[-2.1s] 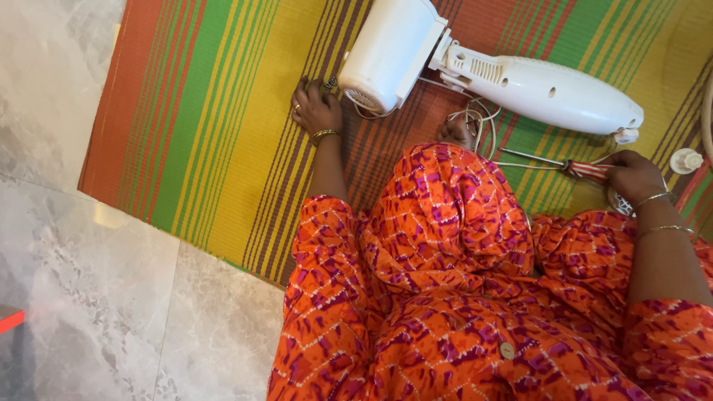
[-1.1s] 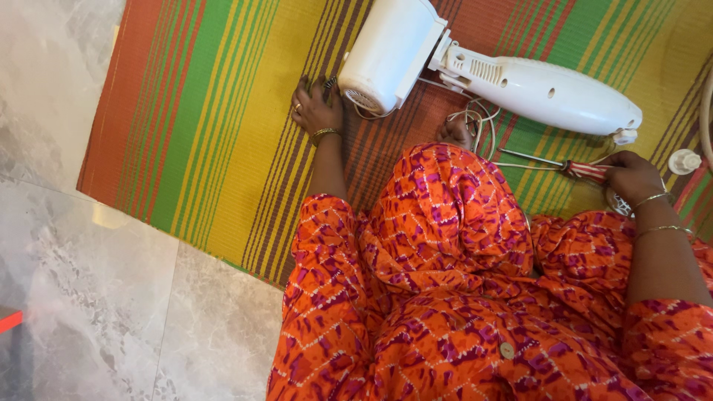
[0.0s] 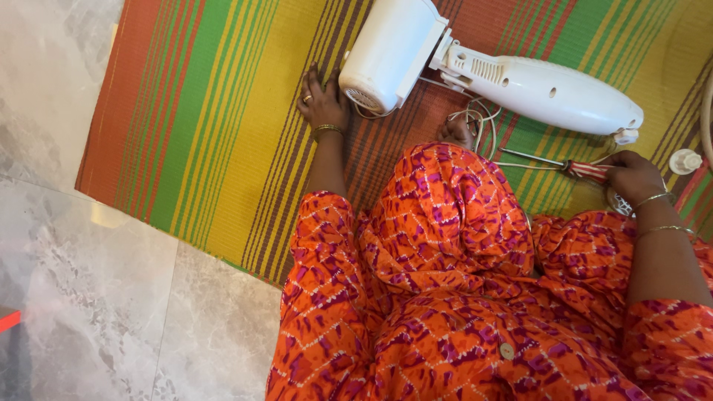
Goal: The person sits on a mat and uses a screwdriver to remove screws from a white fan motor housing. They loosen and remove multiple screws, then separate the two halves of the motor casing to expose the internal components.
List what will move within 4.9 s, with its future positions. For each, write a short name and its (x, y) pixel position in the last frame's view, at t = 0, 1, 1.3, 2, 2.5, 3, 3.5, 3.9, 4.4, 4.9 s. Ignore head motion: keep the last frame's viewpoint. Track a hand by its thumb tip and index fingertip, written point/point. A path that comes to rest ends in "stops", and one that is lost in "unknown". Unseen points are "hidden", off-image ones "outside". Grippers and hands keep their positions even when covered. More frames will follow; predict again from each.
white fan motor housing with stand casing: (507, 77) (507, 77) (507, 77) (503, 65) (493, 66) (485, 64) (482, 51) (492, 37) (487, 42) (481, 61)
red-handled screwdriver: (566, 166) (568, 167) (561, 162) (541, 165) stops
left hand: (342, 90)/(335, 69) (343, 90)/(317, 70) (341, 98)/(307, 79) (384, 40)/(348, 73) (452, 57)/(424, 67) (460, 47)/(434, 53) (465, 38)/(436, 35) (466, 37)/(449, 21) (466, 49)/(429, 38) (490, 50)/(435, 68)
right hand: (610, 171)/(607, 164) (609, 173)/(607, 165) (597, 171)/(595, 164) (588, 125)/(623, 109) (601, 119)/(613, 115) (597, 112)/(623, 115) (603, 113)/(609, 121) (592, 117)/(628, 107) (592, 122)/(621, 93) (586, 127)/(615, 91)

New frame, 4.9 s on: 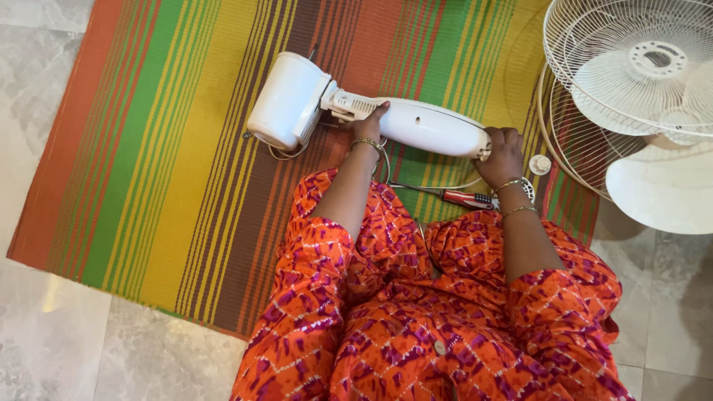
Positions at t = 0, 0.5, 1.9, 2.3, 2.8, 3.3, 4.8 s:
white fan motor housing with stand casing: (374, 115) (377, 115) (380, 123) (385, 118) (390, 111) (394, 102) (386, 118)
left hand: (388, 105)/(351, 120) (385, 104)/(353, 119) (379, 114)/(356, 124) (381, 112)/(372, 117) (372, 121)/(372, 121) (376, 131)/(375, 118) (338, 90)/(351, 96)
right hand: (474, 161)/(487, 131) (476, 164)/(491, 131) (515, 127)/(501, 112) (524, 124)/(502, 117) (525, 121)/(512, 115) (524, 118)/(520, 110) (511, 125)/(503, 121)

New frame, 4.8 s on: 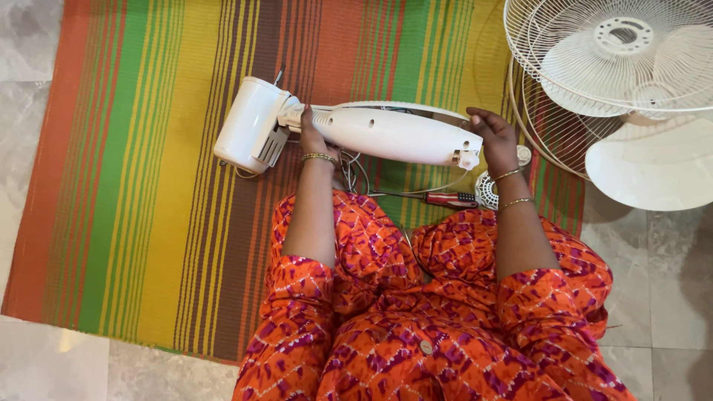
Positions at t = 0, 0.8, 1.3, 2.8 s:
white fan motor housing with stand casing: (351, 127) (346, 120) (341, 117) (350, 94)
left hand: (305, 105)/(320, 109) (284, 100)/(304, 105) (287, 102)/(305, 108) (259, 107)/(248, 93)
right hand: (474, 119)/(467, 115) (473, 123)/(475, 103) (427, 155)/(468, 111) (435, 134)/(475, 103)

